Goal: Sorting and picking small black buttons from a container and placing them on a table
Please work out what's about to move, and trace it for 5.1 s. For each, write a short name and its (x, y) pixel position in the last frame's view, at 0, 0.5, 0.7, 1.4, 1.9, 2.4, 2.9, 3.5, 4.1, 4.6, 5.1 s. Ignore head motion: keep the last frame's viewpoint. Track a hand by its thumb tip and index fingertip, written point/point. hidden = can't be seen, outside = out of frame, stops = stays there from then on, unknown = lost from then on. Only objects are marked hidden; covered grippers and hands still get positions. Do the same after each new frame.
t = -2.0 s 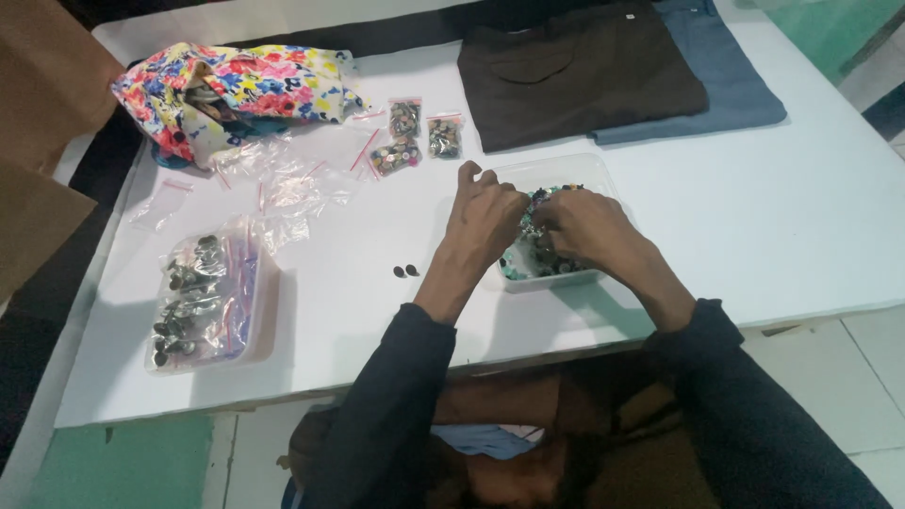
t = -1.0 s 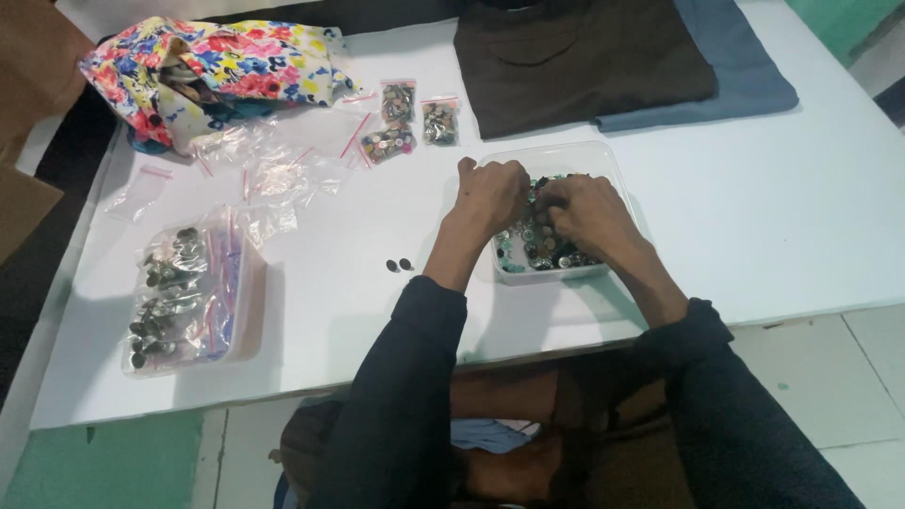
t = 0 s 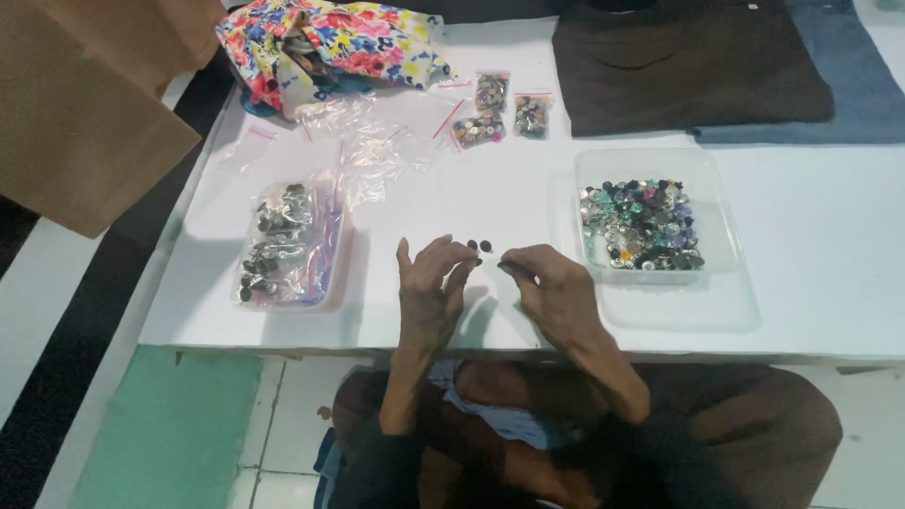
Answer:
small black button: (502, 264) (483, 257) stops
small black button: hidden hidden hidden hidden hidden hidden (671, 168) (477, 274) (466, 272) stops
small black button: hidden hidden hidden hidden hidden hidden (686, 167) (497, 273) (482, 266) stops
left hand: (474, 263)/(477, 256) (467, 262)/(467, 252) (468, 266)/(459, 246) (608, 216)/(619, 213) (638, 184)/(649, 182) (637, 198)/(646, 197) (677, 174)/(685, 162) (472, 282)/(470, 276) (466, 280)/(458, 268) (536, 252)/(531, 244) (612, 222)/(619, 223)
right hand: (507, 265)/(504, 261) (481, 260)/(486, 244) (479, 264)/(490, 244) (677, 186)/(657, 181) (663, 190)/(660, 187) (684, 190)/(674, 181) (697, 168)/(695, 154) (499, 274)/(495, 267) (485, 274)/(490, 261) (625, 226)/(623, 224) (667, 207)/(658, 208)

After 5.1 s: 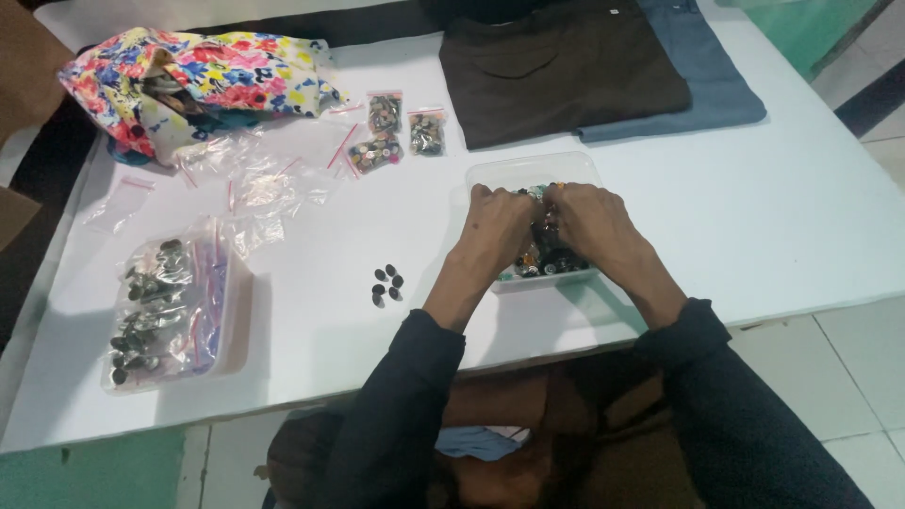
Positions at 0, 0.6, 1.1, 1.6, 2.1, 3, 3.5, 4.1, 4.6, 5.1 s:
small black button: hidden hidden hidden (538, 182) (534, 183) (372, 313) (378, 305) hidden hidden hidden
small black button: hidden hidden hidden (556, 192) (559, 181) (388, 309) (386, 299) hidden hidden hidden
left hand: (516, 229)/(523, 229) (518, 214)/(530, 206) (524, 190)/(536, 192) (539, 182)/(545, 178) (542, 194)/(538, 173) (381, 321)/(371, 312) (379, 315)/(365, 284) (374, 313)/(362, 282) (304, 307)/(281, 285) (276, 321)/(277, 302)
right hand: (563, 208)/(556, 210) (560, 201)/(554, 190) (563, 200)/(553, 191) (562, 194)/(553, 185) (565, 175)/(563, 169) (391, 308)/(389, 301) (384, 303)/(387, 265) (381, 301)/(381, 262) (289, 284)/(272, 263) (286, 246)/(291, 245)

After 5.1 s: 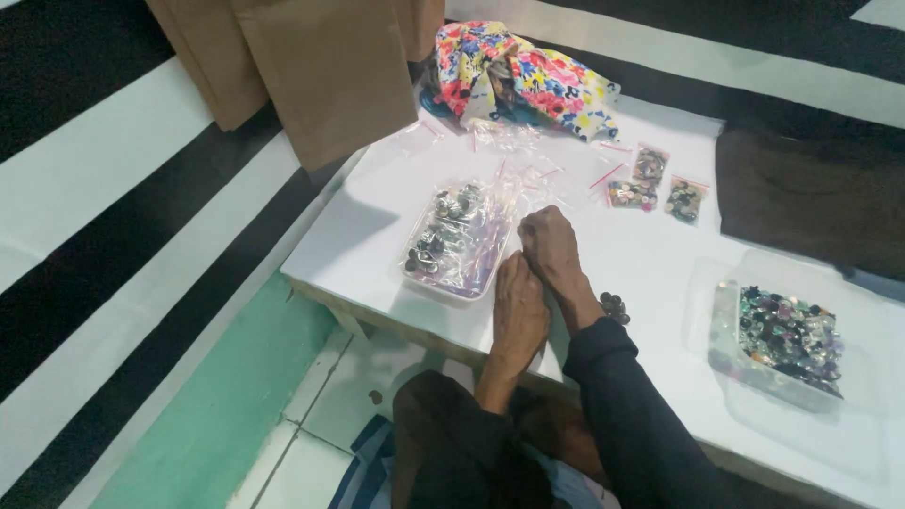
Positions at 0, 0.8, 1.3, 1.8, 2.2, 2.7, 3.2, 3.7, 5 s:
small clear zip bag: hidden (532, 202) (534, 217) (577, 283) (623, 336) (645, 351) (625, 359) (627, 366) (634, 393)
left hand: (530, 286)/(540, 271) (534, 286)/(542, 272) (537, 294)/(547, 267) (540, 284)/(572, 265) (618, 325)/(612, 322) (607, 364)/(606, 371) (601, 391)/(609, 389) (635, 389)/(643, 390) (619, 413)/(656, 381)
right hand: (520, 229)/(522, 231) (530, 230)/(530, 223) (546, 231)/(542, 224) (602, 309)/(588, 305) (648, 356)/(632, 357) (654, 369)/(670, 359) (679, 386)/(665, 359) (670, 387)/(666, 377) (663, 439)/(645, 405)

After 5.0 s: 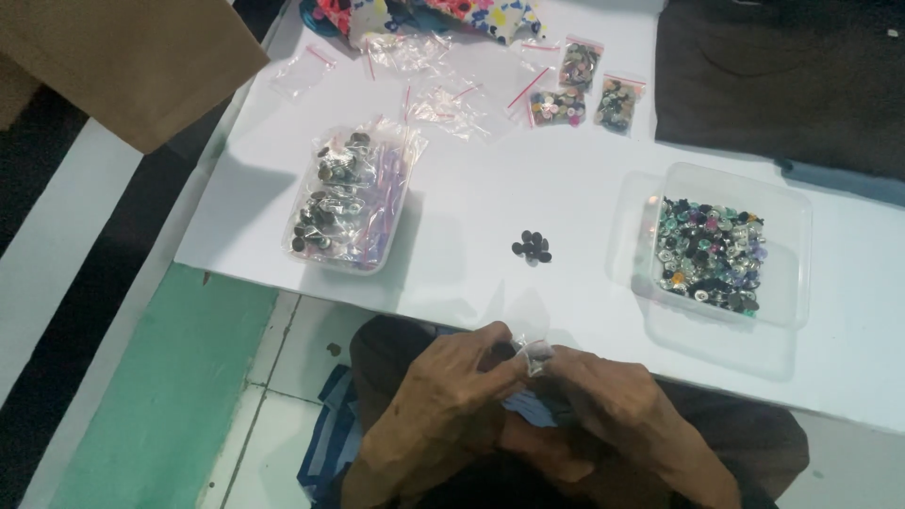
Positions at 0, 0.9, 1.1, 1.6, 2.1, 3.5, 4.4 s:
small clear zip bag: (532, 355) (501, 345) (503, 331) (511, 283) (512, 263) (508, 247) (492, 239)
left hand: (510, 384)/(541, 352) (497, 349)/(486, 347) (510, 340)/(498, 324) (509, 293)/(511, 281) (504, 274)/(512, 260) (494, 260)/(498, 246) (486, 255)/(488, 240)
right hand: (570, 387)/(548, 360) (554, 322)/(561, 292) (544, 274)/(553, 236) (550, 255)/(555, 247) (554, 256)/(559, 253) (547, 257)/(552, 249) (543, 251)/(529, 229)

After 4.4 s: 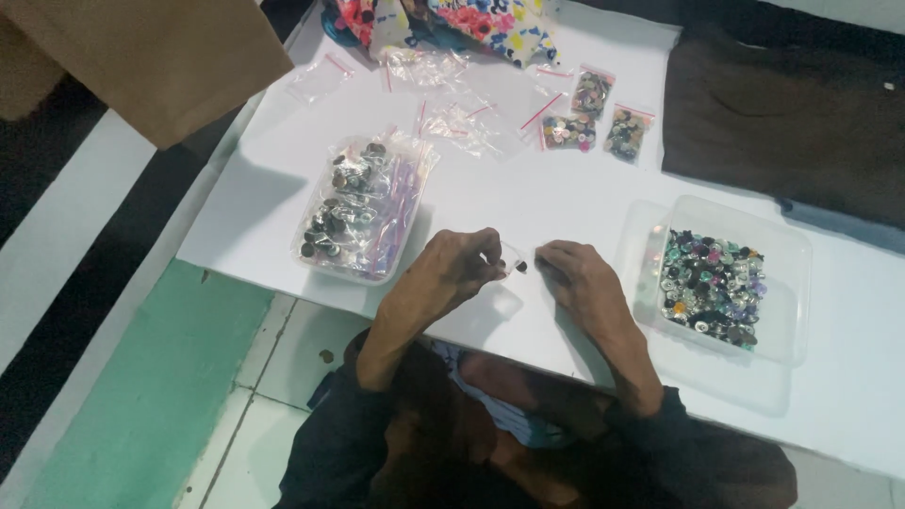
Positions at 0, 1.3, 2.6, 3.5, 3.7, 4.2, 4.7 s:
small clear zip bag: (505, 262) (518, 262) (504, 252) (508, 259) (517, 262) (523, 273) (526, 286)
left hand: (498, 277)/(501, 263) (520, 274)/(513, 264) (504, 266)/(498, 259) (505, 272)/(499, 265) (516, 270)/(507, 263) (533, 270)/(510, 264) (521, 294)/(509, 294)
right hand: (551, 275)/(538, 252) (534, 250)/(522, 234) (534, 248)/(528, 223) (530, 260)/(522, 227) (513, 281)/(540, 224) (534, 282)/(531, 237) (530, 271)/(523, 265)

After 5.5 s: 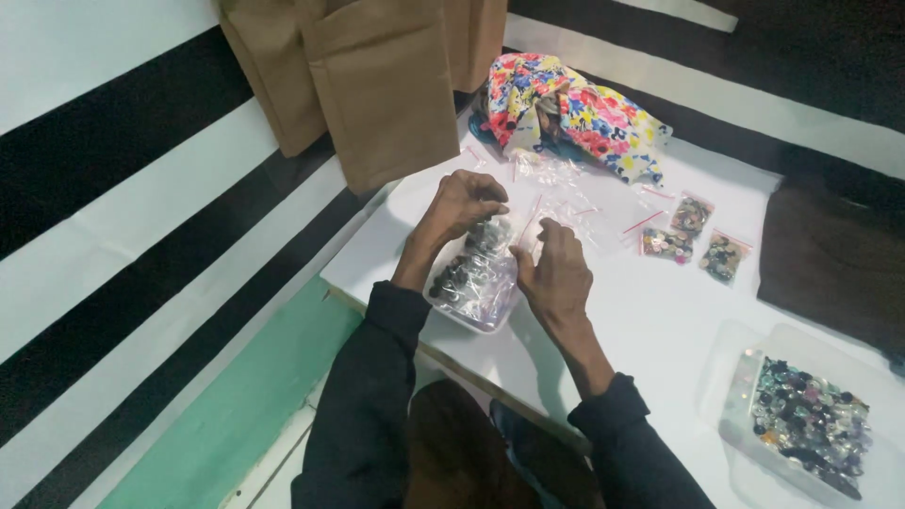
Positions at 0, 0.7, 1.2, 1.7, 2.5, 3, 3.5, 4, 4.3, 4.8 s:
small clear zip bag: (492, 230) (512, 230) stops
left hand: (504, 210)/(509, 199) (525, 200)/(524, 201) (577, 202)/(579, 193) (792, 390)/(832, 390) (804, 365)/(818, 354) (807, 378)/(831, 363) (797, 385)/(832, 363) (812, 394)/(824, 408) (805, 408)/(806, 412) (813, 402)/(822, 411)
right hand: (515, 249)/(542, 224) (512, 245)/(518, 228) (697, 327)/(710, 306) (853, 450)/(851, 438) (827, 420)/(803, 401) (877, 391)/(858, 373) (888, 391)/(872, 373) outside/(900, 367) (887, 393)/(882, 373) (891, 389)/(887, 370)

